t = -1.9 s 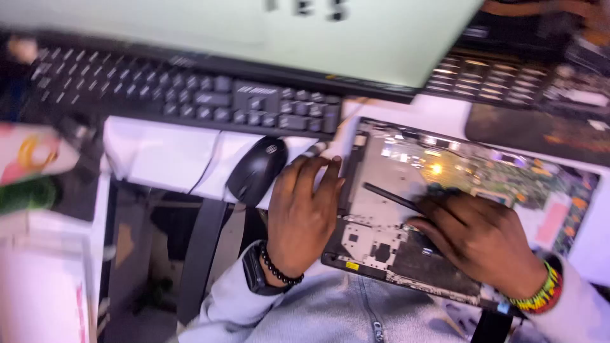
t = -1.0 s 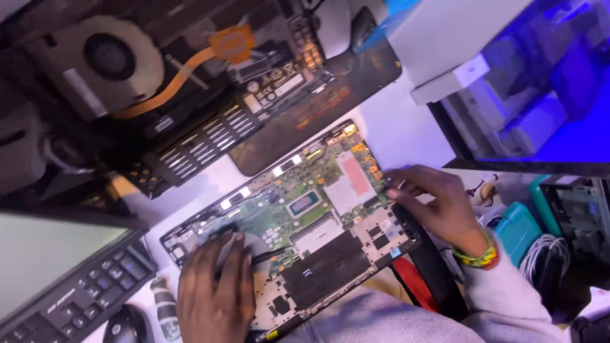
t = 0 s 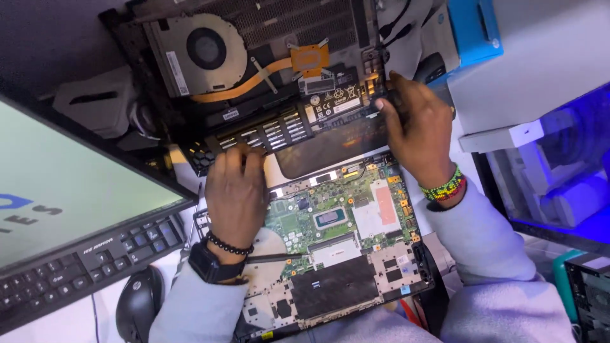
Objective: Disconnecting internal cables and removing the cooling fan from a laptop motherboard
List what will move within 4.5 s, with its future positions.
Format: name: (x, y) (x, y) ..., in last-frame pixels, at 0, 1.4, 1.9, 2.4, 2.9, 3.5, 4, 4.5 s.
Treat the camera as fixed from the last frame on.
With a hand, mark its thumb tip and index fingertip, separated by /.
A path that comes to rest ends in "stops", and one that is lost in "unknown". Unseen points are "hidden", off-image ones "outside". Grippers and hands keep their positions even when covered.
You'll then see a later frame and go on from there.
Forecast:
metal spudger: hidden hidden hidden hidden hidden hidden (422, 96) (397, 98)
laptop bottom cover holding fan, battery and screwdriver bit case: (257, 76) (288, 103) (310, 132) (239, 141) (291, 103) (287, 100) (276, 99) (265, 115)
left hand: (252, 177)/(258, 154) (280, 155)/(301, 134) (294, 152)/(301, 127) (294, 141)/(309, 122) (282, 150)/(302, 118) (292, 161)/(303, 121) (269, 170)/(298, 135) (280, 180)/(289, 151)
right hand: (380, 99)/(390, 73) (425, 95)/(417, 71) unknown

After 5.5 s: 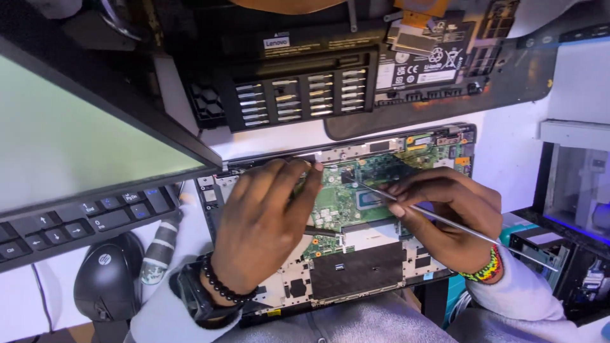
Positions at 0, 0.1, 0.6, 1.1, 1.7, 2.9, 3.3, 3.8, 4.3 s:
metal spudger: (457, 227) (449, 222) (438, 205) (426, 204) (393, 223) (426, 198) (404, 214) (384, 241) (374, 236)
left hand: (310, 189)/(316, 167) (308, 192)/(322, 160) (320, 183)/(327, 173) (317, 176)/(317, 183) (317, 183)/(317, 183) (312, 178)/(312, 192) (311, 178)/(312, 190) (309, 178)/(311, 182) (302, 181)/(311, 179)
right hand: (393, 205)/(404, 200) (386, 200)/(400, 197) (383, 185)/(398, 185) (378, 185)/(385, 182) (375, 207)/(380, 208) (400, 184)/(391, 190) (381, 209)/(389, 204) (382, 227)/(373, 202) (372, 224)/(357, 203)

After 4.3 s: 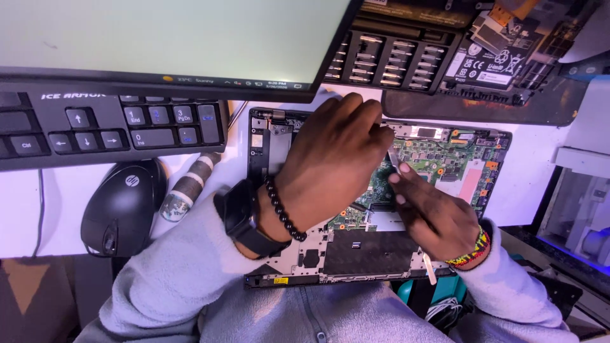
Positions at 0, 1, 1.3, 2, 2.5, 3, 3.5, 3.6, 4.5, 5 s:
metal spudger: (412, 214) (413, 154) (418, 152) (495, 138) (547, 129) (554, 121) stops
left hand: (358, 145)/(370, 144) (361, 137)/(372, 145) (392, 139)/(395, 135) (368, 149)/(378, 152) (355, 141)/(372, 141) (373, 135)/(375, 142) (370, 140)/(372, 147) (370, 140)/(372, 148) (386, 149)/(396, 146) (427, 154)/(406, 119)
right hand: (406, 205)/(397, 182) (413, 190)/(406, 186) (421, 193)/(415, 190) (580, 187)/(597, 184) (553, 168)/(564, 156) (430, 147)/(408, 140) (424, 139)/(401, 131) (435, 140)/(409, 132) (430, 134)/(432, 127) (427, 132)/(416, 136)

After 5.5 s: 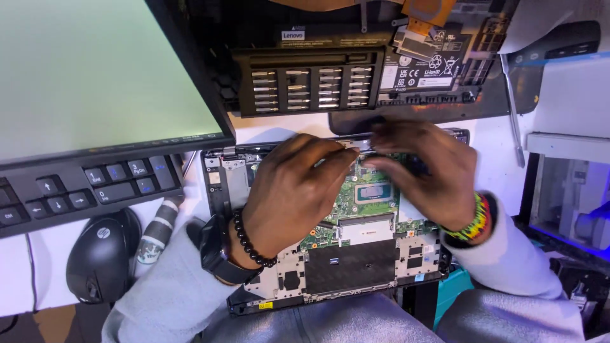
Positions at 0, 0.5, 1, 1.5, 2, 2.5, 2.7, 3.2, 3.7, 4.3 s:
left hand: (345, 165)/(352, 151) (339, 161)/(343, 148) (335, 168)/(348, 160) (329, 164)/(344, 157) (330, 171)/(342, 158) (323, 170)/(339, 160) (328, 164)/(346, 158) (332, 160)/(338, 156) (340, 166)/(348, 158) (344, 159)/(337, 163)
right hand: (367, 167)/(384, 143) (409, 171)/(395, 155) (424, 157)/(402, 150) (412, 167)/(397, 155) (415, 169)/(399, 155) (405, 169)/(391, 156) (398, 165)/(390, 156) (398, 166)/(382, 158) (394, 170)/(378, 160) (386, 168)/(370, 158)

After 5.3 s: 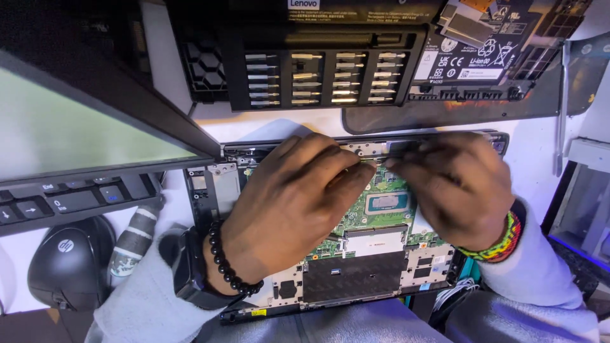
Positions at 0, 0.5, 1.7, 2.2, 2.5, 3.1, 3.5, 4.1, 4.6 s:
left hand: (343, 180)/(365, 164) (351, 162)/(350, 171) (349, 163)/(360, 160) (364, 163)/(354, 165) (367, 168)/(362, 167) (358, 164)/(361, 162) (346, 170)/(368, 165) (340, 168)/(356, 172) (358, 170)/(362, 176)
right hand: (410, 173)/(396, 162) (393, 174)/(373, 161) (394, 175)/(374, 167) (392, 174)/(380, 164) (404, 166)/(388, 162) (387, 171)/(387, 164) (384, 163)/(383, 156) stops

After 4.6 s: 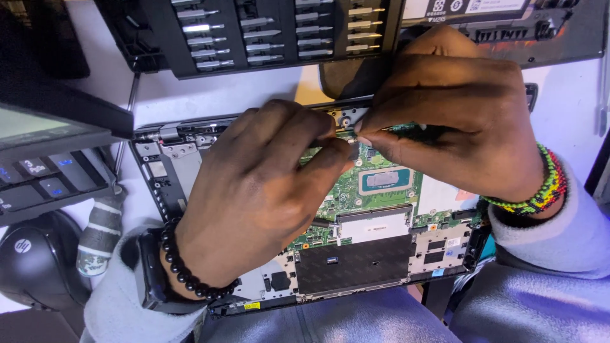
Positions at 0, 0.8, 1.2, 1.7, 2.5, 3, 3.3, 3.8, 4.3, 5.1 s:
open laptop with exposed motherboard: (340, 207) (340, 207) (340, 207) (338, 227) (319, 205) (316, 191) stops
left hand: (332, 142)/(336, 149) outside outside/(290, 324) unknown
right hand: (369, 134)/(365, 127) (368, 171)/(360, 158) (362, 199)/(366, 189) (377, 163)/(363, 160) (381, 132)/(374, 132) (379, 129)/(373, 125) (380, 127)/(373, 121) stops

